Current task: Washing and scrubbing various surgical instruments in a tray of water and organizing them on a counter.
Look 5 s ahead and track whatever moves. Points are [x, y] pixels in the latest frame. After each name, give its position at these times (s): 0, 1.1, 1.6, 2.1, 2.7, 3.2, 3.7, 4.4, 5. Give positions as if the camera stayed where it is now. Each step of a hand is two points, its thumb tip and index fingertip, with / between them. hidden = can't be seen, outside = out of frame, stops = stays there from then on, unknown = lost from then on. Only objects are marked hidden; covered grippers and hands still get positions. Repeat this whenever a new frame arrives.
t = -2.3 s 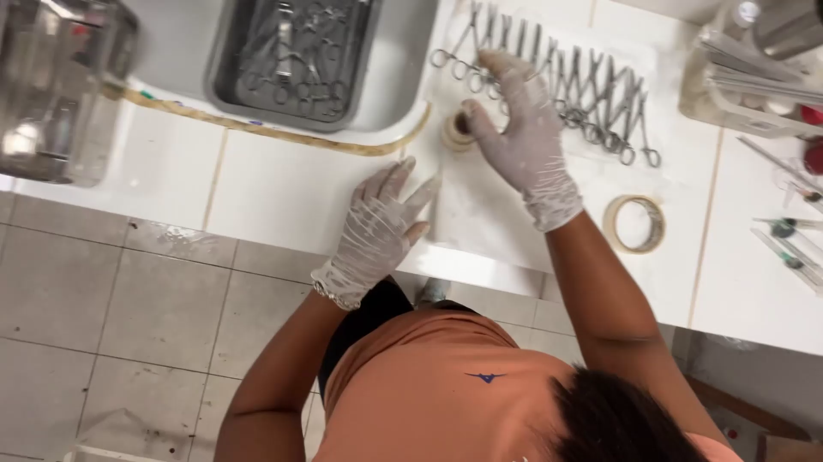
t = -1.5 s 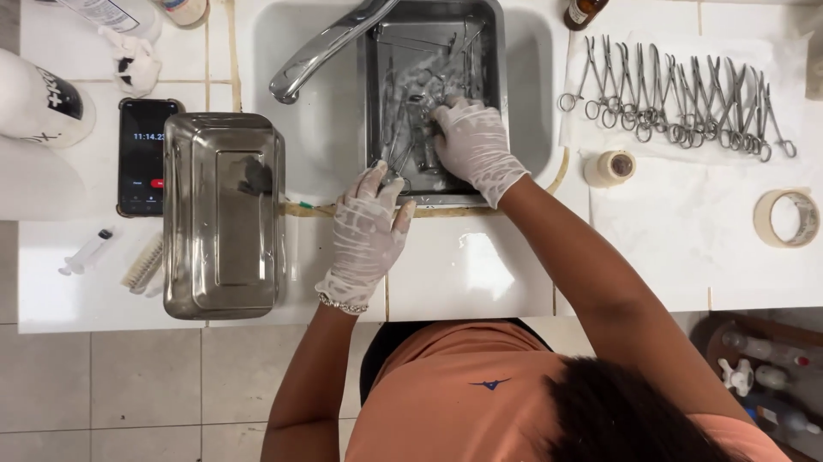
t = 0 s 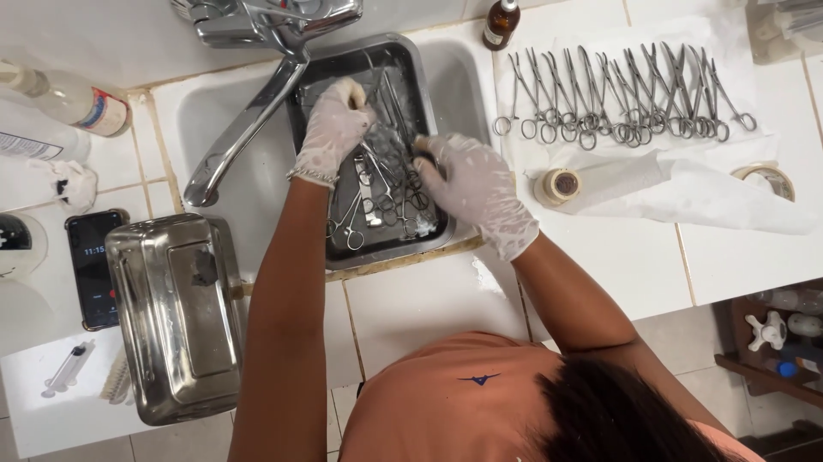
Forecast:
white paper towel sheet: [682, 195] [682, 195] [682, 195] [658, 196] [679, 229] stops
steel towel clamp: hidden [358, 137] [387, 151] [507, 183] [628, 217] [594, 233] stops
left hand: [361, 115]/[362, 109] [383, 148]/[391, 137] [419, 169]/[413, 155] [649, 184]/[627, 108] [582, 292]/[581, 296] [545, 315]/[536, 301] [372, 175]/[368, 160] [316, 140]/[316, 135] [374, 136]/[385, 133]
right hand: [416, 158]/[417, 139] [424, 191]/[426, 181] [417, 228]/[439, 185] [629, 114]/[620, 125] [602, 267]/[625, 262] [580, 274]/[622, 246] [423, 194]/[427, 184] [402, 156]/[414, 157] [401, 130]/[406, 128]

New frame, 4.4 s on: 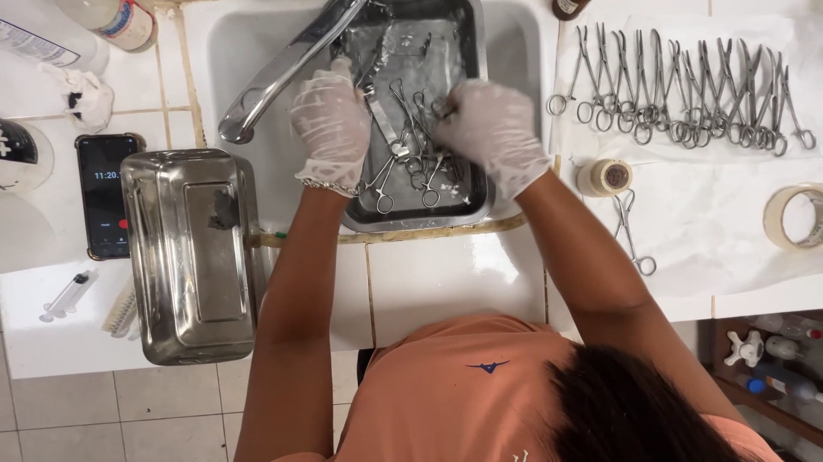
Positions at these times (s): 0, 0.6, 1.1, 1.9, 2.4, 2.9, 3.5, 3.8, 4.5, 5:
steel towel clamp: hidden hidden hidden [393, 38] [473, 120] [672, 225] [663, 226] [664, 227] stops
steel towel clamp: hidden hidden hidden hidden hidden hidden hidden hidden [422, 139] [467, 173]
left hand: [346, 89]/[346, 83] [409, 94]/[421, 93] [367, 143]/[378, 89] [410, 55]/[418, 15] [488, 132]/[495, 90] [510, 189]/[513, 159] [471, 176]/[473, 147] [389, 138]/[392, 125] [435, 146]/[428, 134] [471, 148]/[459, 138]
right hand: [440, 119]/[451, 122] [445, 90]/[449, 89] [438, 120]/[451, 108] [441, 95]/[463, 30] [480, 176]/[512, 110] [629, 265]/[688, 253] [634, 266]/[693, 242] [597, 221]/[634, 194] [448, 181]/[452, 153] [459, 209]/[468, 164]

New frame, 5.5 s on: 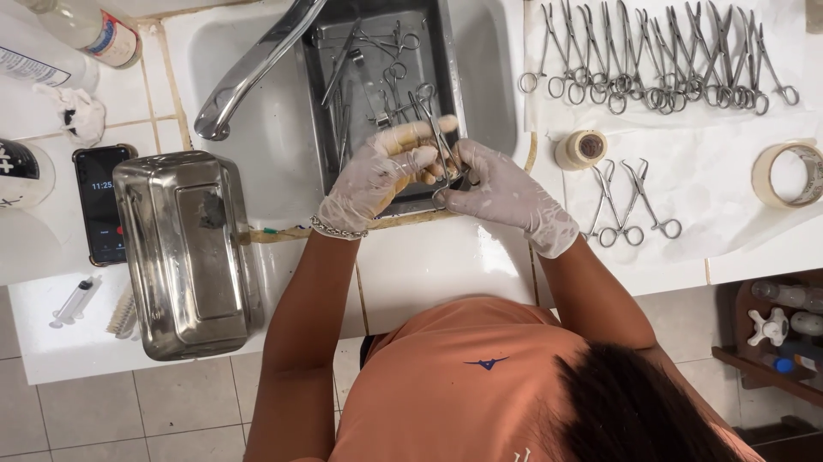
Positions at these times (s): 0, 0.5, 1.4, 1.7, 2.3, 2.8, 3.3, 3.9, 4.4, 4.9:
steel towel clamp: [437, 139] [407, 118] [673, 192] stops
steel towel clamp: hidden hidden hidden hidden hidden [408, 124] [418, 98] [386, 116] [399, 125] hidden
left hand: [438, 150]/[447, 121] [409, 119]/[419, 106] [413, 125]/[420, 111] [395, 120]/[398, 108] [384, 120]/[392, 99] [351, 94]/[339, 89] [365, 110]/[365, 96] [388, 120]/[387, 109] [350, 128]/[348, 117] [320, 118]/[319, 106]
right hand: [435, 203]/[443, 178] [445, 164]/[441, 140] [647, 237]/[693, 224] [647, 234]/[684, 216] [457, 180]/[464, 162] [423, 148]/[417, 141] [440, 129]/[430, 119] [410, 178]/[412, 104] [398, 165]/[429, 129] [395, 180]/[430, 145]

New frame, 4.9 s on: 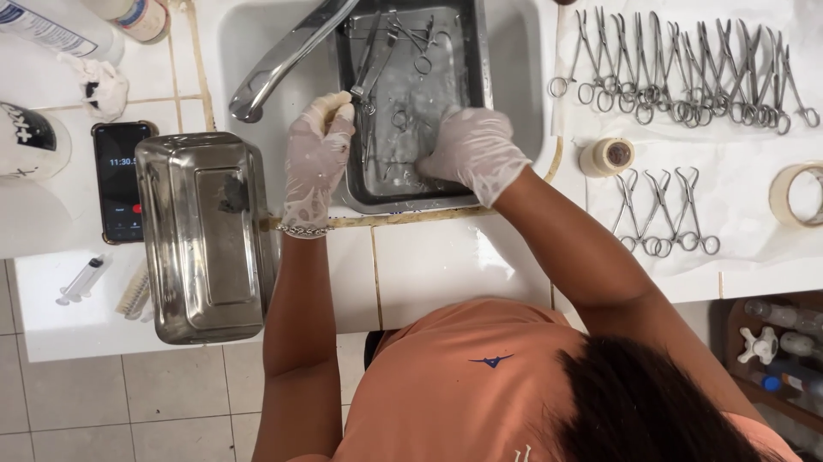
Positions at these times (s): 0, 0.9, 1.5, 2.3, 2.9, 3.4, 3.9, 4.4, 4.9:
steel towel clamp: hidden [407, 163] [407, 163] [382, 161] [395, 168] [409, 175] [431, 119] [440, 126] [573, 132]
left hand: [349, 105]/[348, 93] [384, 102]/[388, 91] [394, 107]/[395, 94] [353, 134]/[355, 126] [377, 132]/[369, 126] [383, 132]/[377, 118] [382, 131]/[368, 105] [428, 102]/[424, 103] [489, 122]/[491, 118]
right hand: [420, 173]/[456, 140] [700, 211]/[740, 203] [700, 249]/[743, 238] [414, 163]/[401, 137] [435, 164]/[442, 143] [438, 168]/[439, 155] [437, 139]/[442, 129] [456, 124]/[477, 81] [554, 171]/[578, 147]

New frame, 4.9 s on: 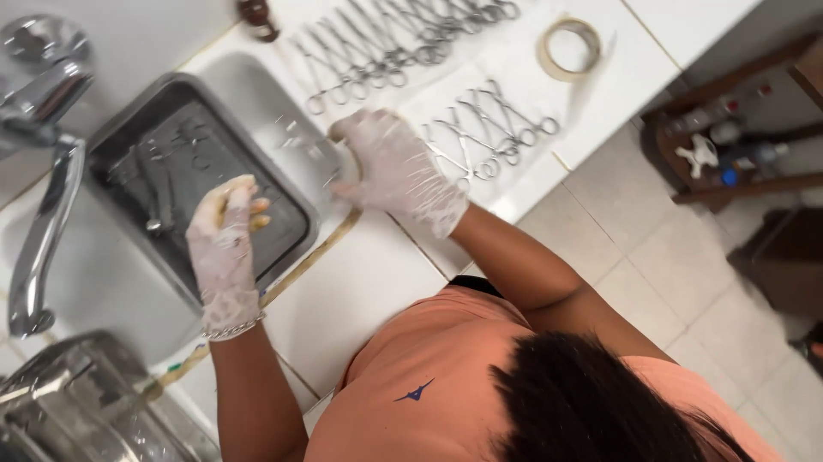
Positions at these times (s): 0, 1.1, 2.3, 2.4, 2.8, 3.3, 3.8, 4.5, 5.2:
steel towel clamp: [309, 151] [524, 89] [530, 100] stops
steel towel clamp: hidden hidden [185, 174] [179, 177] [252, 200] [263, 192] [243, 205] [291, 191] [546, 80]
left hand: [242, 190]/[251, 181] [175, 214]/[176, 201] [230, 216]/[199, 177] [201, 214]/[171, 171] [263, 208]/[217, 171] [278, 204]/[251, 188] [244, 208]/[239, 195] [290, 178]/[290, 159] [242, 197]/[236, 177]
right hand: [333, 184]/[341, 151] [514, 98]/[534, 76] [292, 231]/[274, 201] [282, 233]/[258, 198] [279, 231]/[243, 192] [285, 197]/[273, 192] [274, 219]/[253, 195] [311, 208]/[294, 148] [550, 103]/[547, 82]

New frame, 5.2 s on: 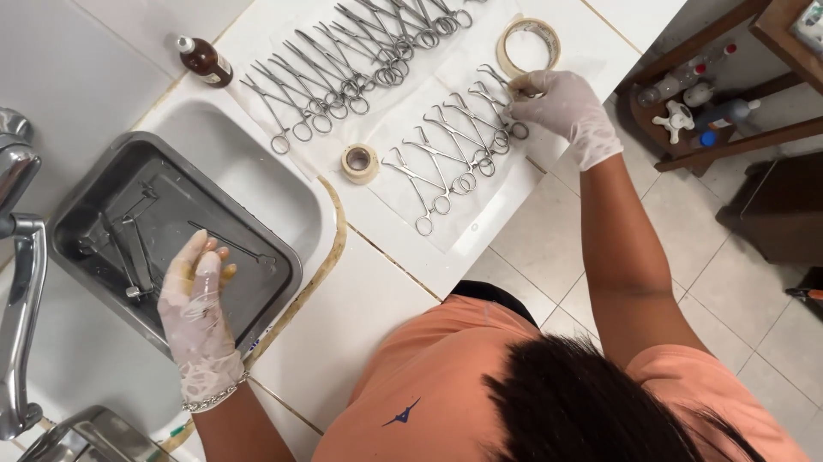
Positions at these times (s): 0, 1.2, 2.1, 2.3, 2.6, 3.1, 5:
flat steel retractor: [136, 254] hidden [183, 202] [184, 212] [214, 224] [231, 252] [435, 101]
left hand: [211, 257]/[203, 236] [129, 288]/[119, 277] [175, 242]/[178, 243] [165, 246]/[160, 241] [236, 277]/[227, 275] [247, 288]/[231, 278] [169, 296]/[147, 276]
right hand: [512, 111]/[507, 89] [503, 72]/[504, 53] [247, 287]/[235, 265] [229, 275]/[213, 256] [207, 262]/[209, 242] [256, 240]/[262, 243] outside

